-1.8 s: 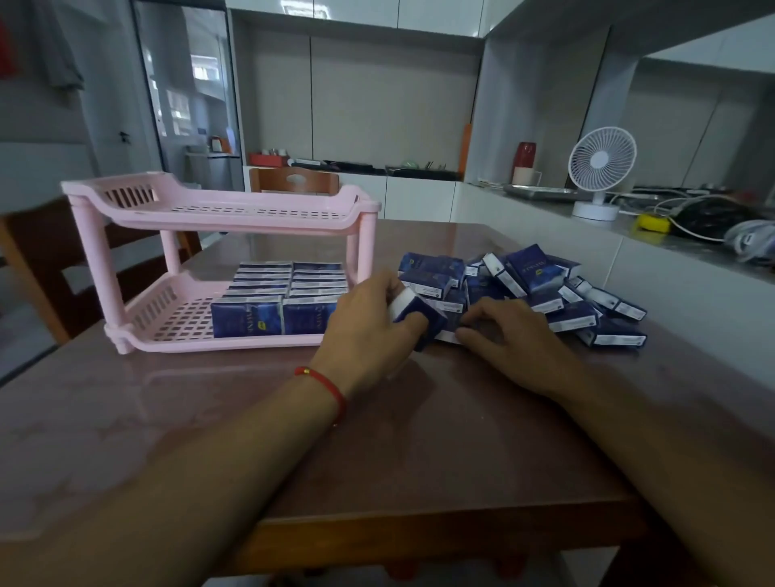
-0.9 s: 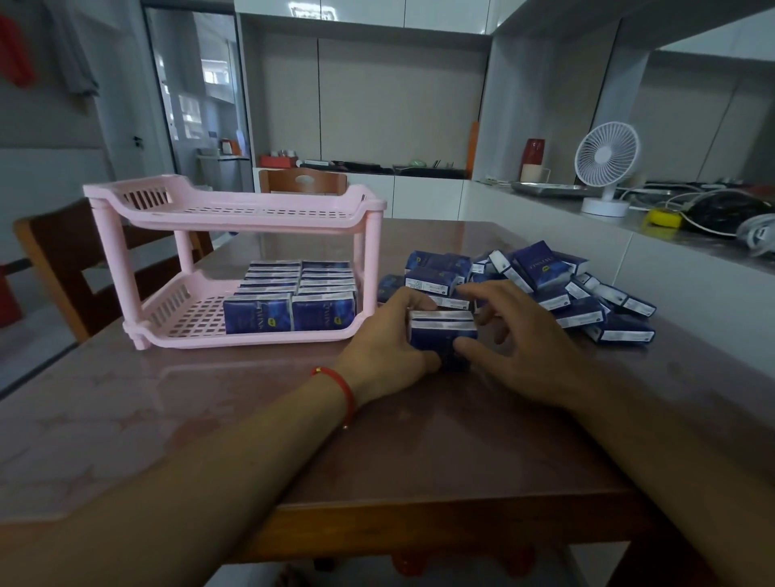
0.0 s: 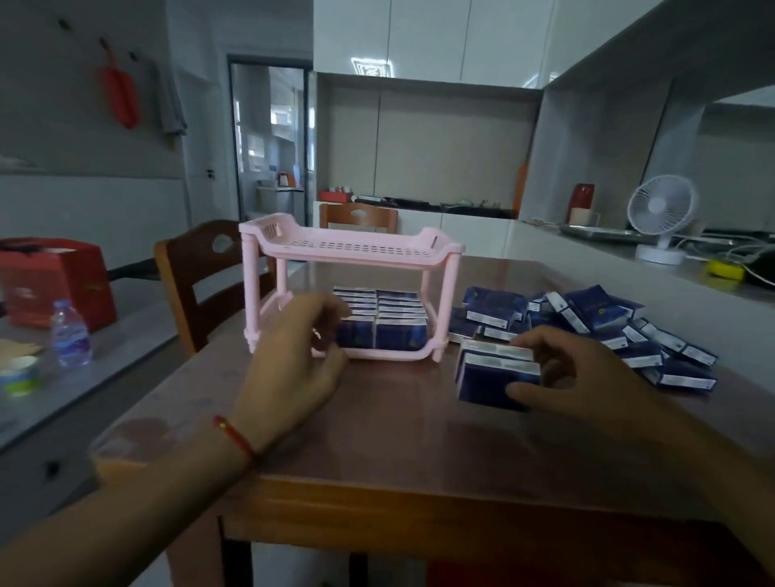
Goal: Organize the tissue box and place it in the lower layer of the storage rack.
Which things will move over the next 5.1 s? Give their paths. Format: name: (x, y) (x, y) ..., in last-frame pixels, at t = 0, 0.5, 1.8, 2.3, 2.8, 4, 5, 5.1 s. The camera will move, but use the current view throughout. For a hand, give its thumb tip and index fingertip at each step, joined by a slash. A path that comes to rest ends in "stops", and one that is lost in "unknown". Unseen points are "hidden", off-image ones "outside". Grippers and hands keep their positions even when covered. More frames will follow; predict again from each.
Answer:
blue tissue pack: (494, 353) (318, 281) (308, 291) stops
blue tissue pack: (498, 382) (306, 305) stops
blue tissue pack: hidden hidden hidden hidden hidden (623, 357) (533, 349) (525, 353)
left hand: (337, 348)/(347, 313) (275, 323)/(265, 300) (279, 328)/(261, 295) (281, 327)/(261, 296) (280, 327)/(263, 298) (540, 380)/(558, 357) (524, 349)/(510, 333) (517, 353)/(508, 326)
right hand: (508, 392)/(508, 351) (317, 309)/(328, 283) (304, 310)/(317, 281) (310, 310)/(320, 285) (311, 310)/(322, 286) (602, 363)/(640, 337) (536, 376)/(547, 330) (552, 355)/(557, 323)

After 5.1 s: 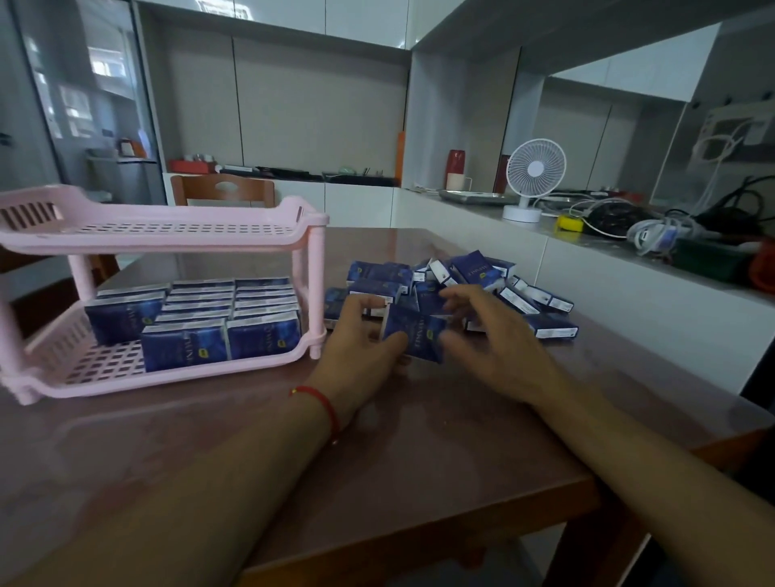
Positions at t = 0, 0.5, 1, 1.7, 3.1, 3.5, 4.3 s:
blue tissue pack: (413, 333) (396, 330) (382, 333) (396, 339) (80, 302) (103, 317) (96, 315)
blue tissue pack: hidden (470, 334) (419, 342) (398, 367) (102, 331) (124, 341) (118, 342)
left hand: (405, 334)/(392, 306) (388, 339)/(389, 300) (418, 351)/(392, 312) (393, 389)/(390, 338) (53, 384)/(5, 338) (58, 384)/(9, 338) (47, 384)/outside
right hand: (440, 331)/(441, 295) (474, 349)/(478, 322) (422, 373)/(414, 315) (418, 364)/(408, 328) (95, 318)/(121, 294) (113, 337)/(137, 290) (101, 330)/(126, 286)

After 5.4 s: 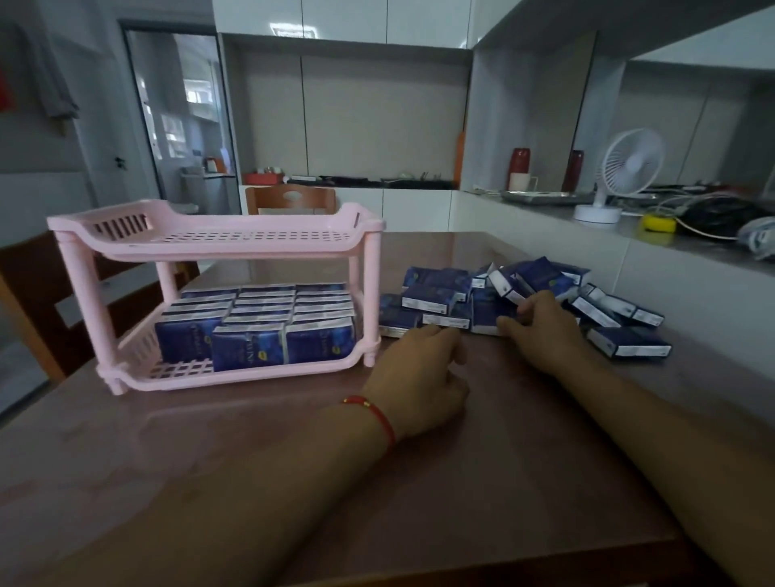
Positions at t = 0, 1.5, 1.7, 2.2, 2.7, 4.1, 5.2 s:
blue tissue pack: (539, 278) (439, 344) (440, 350) (431, 344) (442, 339) (184, 285) (187, 329)
blue tissue pack: hidden (499, 349) (517, 313) (455, 360) (452, 367) (166, 321) (185, 355)
left hand: (459, 377)/(465, 355) (437, 349)/(432, 320) (434, 349)/(437, 319) (453, 353)/(435, 314) (443, 386)/(442, 327) (120, 357)/(81, 321) (132, 366)/(92, 327)
right hand: (497, 318)/(519, 314) (476, 364)/(488, 340) (486, 330)/(494, 288) (453, 384)/(441, 305) (459, 373)/(449, 329) (170, 319)/(187, 280) (184, 349)/(169, 316)

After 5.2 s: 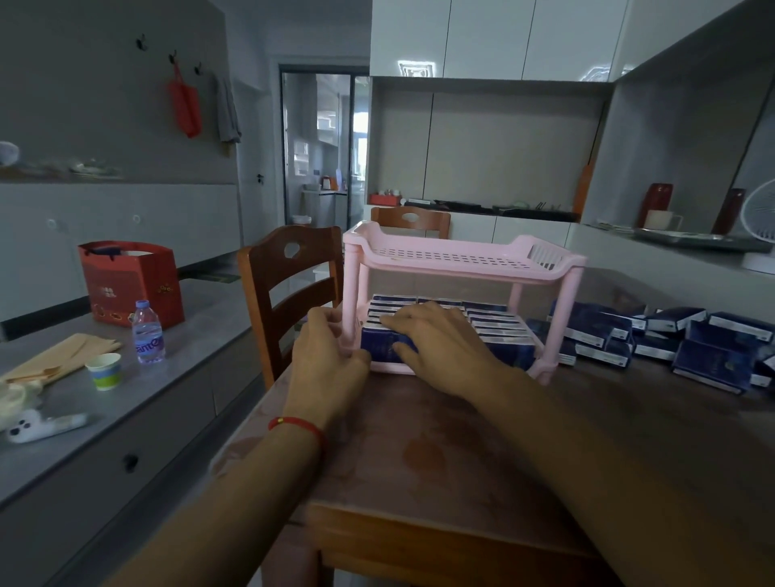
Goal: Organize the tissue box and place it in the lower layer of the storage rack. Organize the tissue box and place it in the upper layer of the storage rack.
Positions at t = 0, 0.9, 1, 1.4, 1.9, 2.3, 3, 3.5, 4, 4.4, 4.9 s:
blue tissue pack: hidden (587, 330) (587, 330) (587, 330) (630, 314) (623, 364) (625, 380) (607, 355) (615, 378) (619, 318) (519, 188)
blue tissue pack: hidden hidden hidden hidden hidden hidden (673, 342) (648, 371) (656, 396) (637, 360) (530, 219)
left hand: (365, 347)/(344, 314) (451, 370)/(447, 344) (497, 374)/(484, 334) (563, 397)/(565, 378) (602, 392)/(594, 393) (622, 367)/(633, 369) (610, 382)/(622, 354) (635, 379)/(621, 344) (661, 405)/(640, 331) (632, 372)/(614, 326) (519, 227)/(518, 193)
right hand: (394, 341)/(381, 313) (637, 405)/(617, 385) (637, 404)/(621, 388) (628, 351)/(628, 325) (655, 320)/(651, 304) (677, 341)/(647, 331) (674, 370)/(658, 326) (659, 377)/(635, 335) (641, 385)/(616, 331) (642, 318)/(603, 321) (556, 359)/(546, 331)

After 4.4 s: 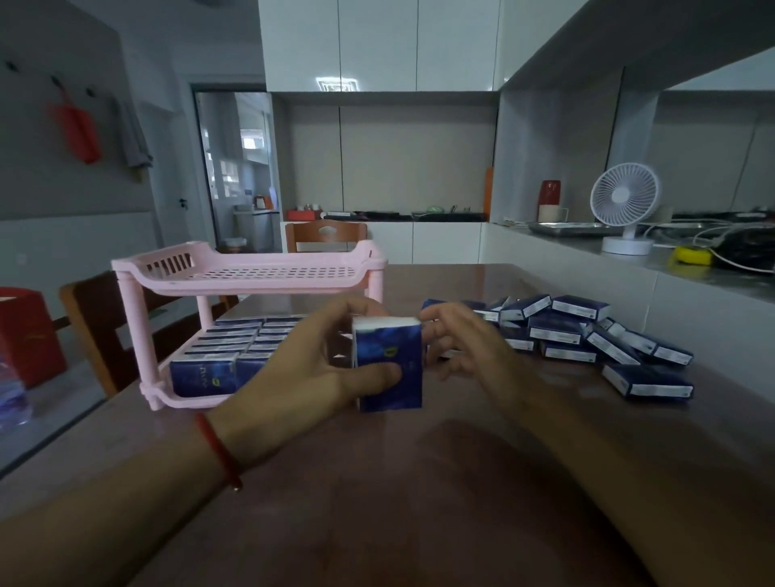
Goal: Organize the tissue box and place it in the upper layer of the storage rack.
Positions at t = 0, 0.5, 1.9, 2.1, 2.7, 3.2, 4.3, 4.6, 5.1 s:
blue tissue pack: (383, 322) (307, 196) (338, 220) stops
blue tissue pack: (390, 366) (314, 229) (343, 248) stops
blue tissue pack: hidden hidden hidden hidden (453, 347) (456, 337) (393, 384) (391, 379) (383, 371)
blue tissue pack: hidden hidden hidden hidden hidden hidden (445, 357) (459, 379) (408, 368)
left hand: (398, 377)/(386, 330) (314, 237)/(317, 201) (341, 260)/(347, 222) (341, 260)/(345, 220) (317, 229)/(319, 186) (408, 387)/(407, 373) (386, 393)/(379, 374) (384, 393)/(386, 359) (388, 402)/(384, 366)
right hand: (440, 316)/(419, 322) (381, 366)/(371, 339) (386, 369)/(369, 344) (389, 367)/(376, 346) (454, 359)/(457, 333) (459, 353)/(467, 327) (427, 375)/(441, 364) (448, 388)/(435, 339) (400, 382)/(396, 333)

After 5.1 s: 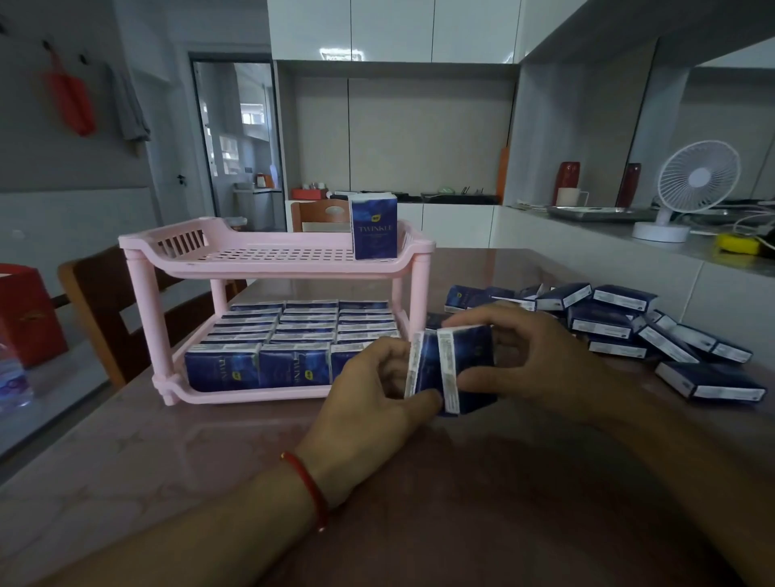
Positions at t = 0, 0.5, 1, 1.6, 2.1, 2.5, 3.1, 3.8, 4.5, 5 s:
blue tissue pack: (425, 367) (431, 372) (442, 360) (344, 178) (373, 197) stops
blue tissue pack: (467, 368) (470, 389) (450, 405) (359, 230) (378, 231) stops
blue tissue pack: (711, 382) (711, 382) (711, 382) (711, 382) (711, 382) (711, 382) (711, 382) (711, 382) (684, 346) (535, 316)
left hand: (433, 403)/(429, 362) (453, 401)/(440, 362) (446, 419)/(435, 367) (347, 240)/(343, 184) (370, 240)/(371, 200) (372, 253)/(362, 196) (379, 250)/(366, 199) (555, 387)/(575, 352) (541, 385)/(543, 365) (513, 321)/(543, 323)
right hand: (458, 384)/(445, 325) (444, 422)/(437, 342) (461, 407)/(448, 363) (489, 321)/(450, 346) (492, 323)/(457, 349) (488, 328)/(454, 353) (485, 328)/(455, 355) (587, 298)/(579, 312) (646, 335)/(717, 307) (552, 334)/(516, 288)

